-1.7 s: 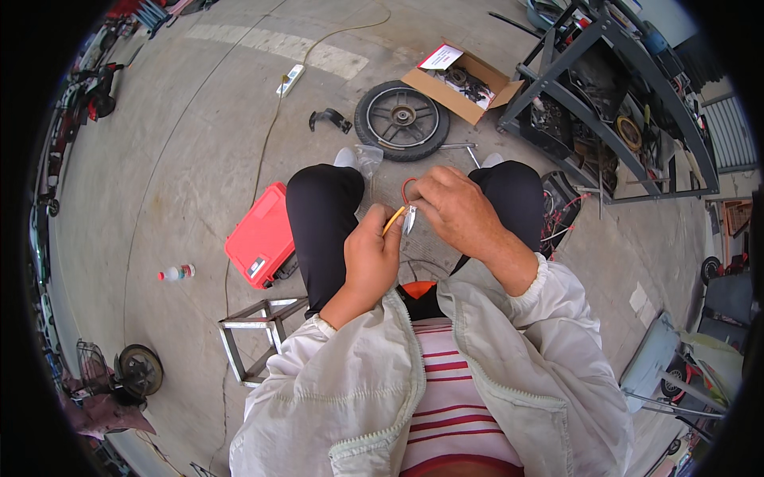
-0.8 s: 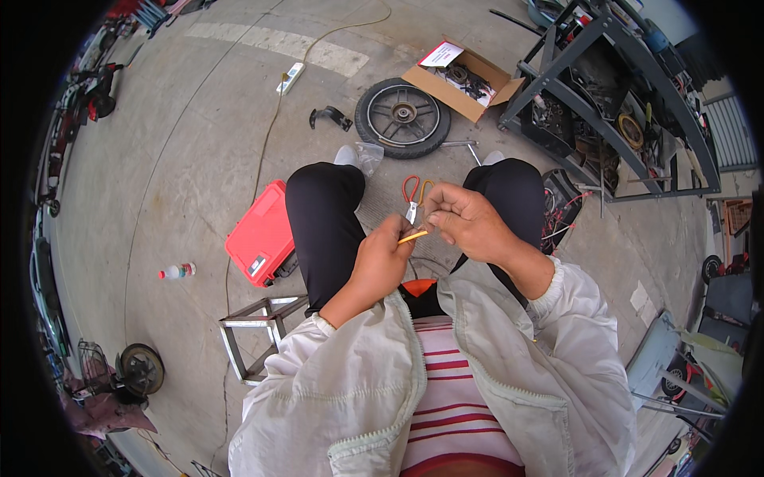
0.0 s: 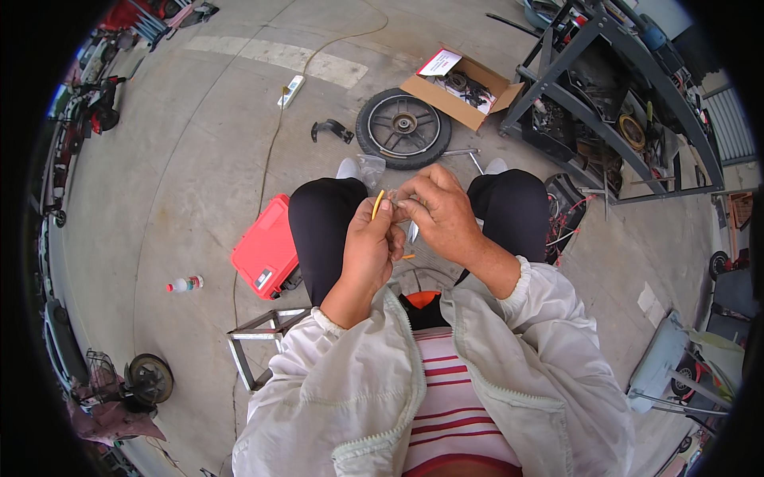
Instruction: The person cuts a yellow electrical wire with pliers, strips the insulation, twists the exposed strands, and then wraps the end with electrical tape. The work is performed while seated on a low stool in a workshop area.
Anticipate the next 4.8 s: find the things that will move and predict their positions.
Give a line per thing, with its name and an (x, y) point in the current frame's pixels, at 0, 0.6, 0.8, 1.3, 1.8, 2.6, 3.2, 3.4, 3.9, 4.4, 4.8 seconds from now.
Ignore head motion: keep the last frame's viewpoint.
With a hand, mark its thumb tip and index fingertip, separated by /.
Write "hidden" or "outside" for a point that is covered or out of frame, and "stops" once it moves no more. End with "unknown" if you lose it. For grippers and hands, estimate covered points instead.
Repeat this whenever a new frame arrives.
yellow wire insulation sleeve: (377, 204) (386, 181) (400, 123) (402, 108) (403, 94) hidden hidden hidden hidden hidden hidden
thin copper wire strands: hidden hidden hidden (404, 54) (400, 76) (418, 77) (423, 61) (423, 58) (422, 63) (422, 61) (420, 69)
left hand: (385, 197)/(395, 204) (399, 177)/(393, 181) (393, 145)/(389, 150) (397, 58)/(405, 61) (375, 43)/(382, 44) (417, 71)/(421, 74) (425, 64)/(428, 65) (422, 58)/(430, 61) (421, 64)/(427, 66) (422, 63)/(424, 62) (416, 74)/(421, 77)
right hand: (407, 205)/(405, 196) (403, 168)/(405, 158) (438, 104)/(442, 102) (411, 79)/(416, 60) (411, 84)/(411, 94) (430, 79)/(428, 73) (433, 60)/(428, 59) (433, 62)/(432, 47) (430, 70)/(428, 56) (429, 65)/(426, 68) (431, 72)/(423, 59)

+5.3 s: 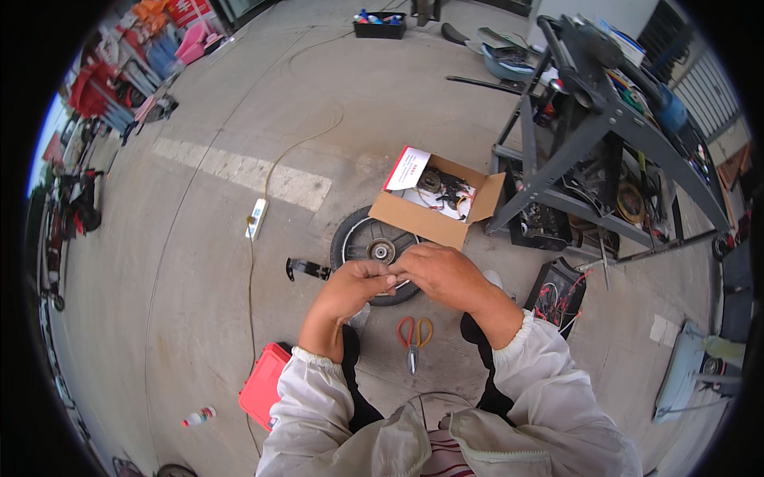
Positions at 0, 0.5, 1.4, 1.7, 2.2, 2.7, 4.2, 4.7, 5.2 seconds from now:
thin copper wire strands: (395, 275) (405, 252) (404, 248) (405, 256) (406, 249) (419, 242) hidden hidden hidden
left hand: (395, 276)/(397, 281) (402, 261)/(402, 254) (401, 261)/(398, 254) (401, 263)/(401, 263) (399, 256)/(410, 261) (407, 268)/(417, 277) (269, 259)/(266, 257) (288, 379)/(293, 381) (288, 469)/(302, 474)
right hand: (404, 277)/(402, 268) (408, 256)/(413, 262) (406, 249)/(419, 257) (404, 255)/(415, 259) (405, 244)/(401, 253) (410, 239)/(410, 244) (369, 171)/(371, 168) (354, 251)/(355, 254) (255, 219)/(265, 219)

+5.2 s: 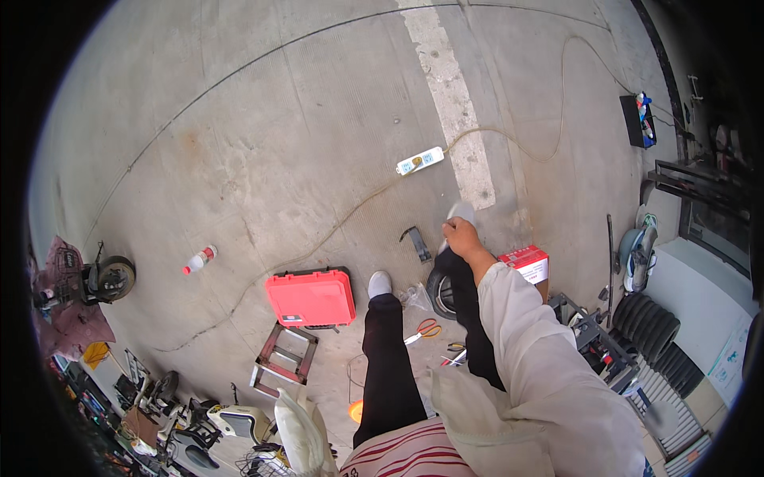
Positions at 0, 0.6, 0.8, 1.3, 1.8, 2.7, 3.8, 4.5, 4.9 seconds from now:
white power strip: (420, 161) (419, 163) (424, 166) (424, 161) (575, 224) hidden hidden (715, 108) (698, 126)
left hand: (327, 399)/(332, 401) (355, 359)/(361, 364) (355, 356)/(361, 362) (346, 348)/(350, 354) (365, 259)/(365, 265) outside unknown
right hand: (443, 223)/(446, 225) (415, 168)/(422, 184) (418, 169)/(422, 181) (416, 155)/(417, 170) (565, 225)/(559, 239) (673, 137)/(663, 135) (707, 87)/(702, 80) (706, 105)/(702, 98) (690, 122)/(686, 117)

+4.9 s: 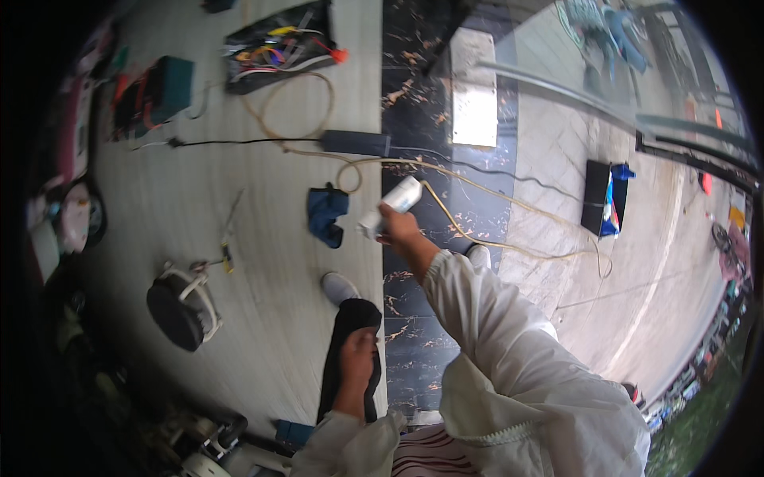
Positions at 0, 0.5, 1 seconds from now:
white power strip: (390, 206) (374, 179) (374, 179)
black charger cable: (507, 174) (521, 183) (511, 148)
left hand: (367, 333)/(372, 327) (276, 259)/(287, 252) (432, 216)/(433, 182)
right hand: (380, 203)/(381, 213) (532, 187)/(535, 173) (523, 153)/(520, 149)

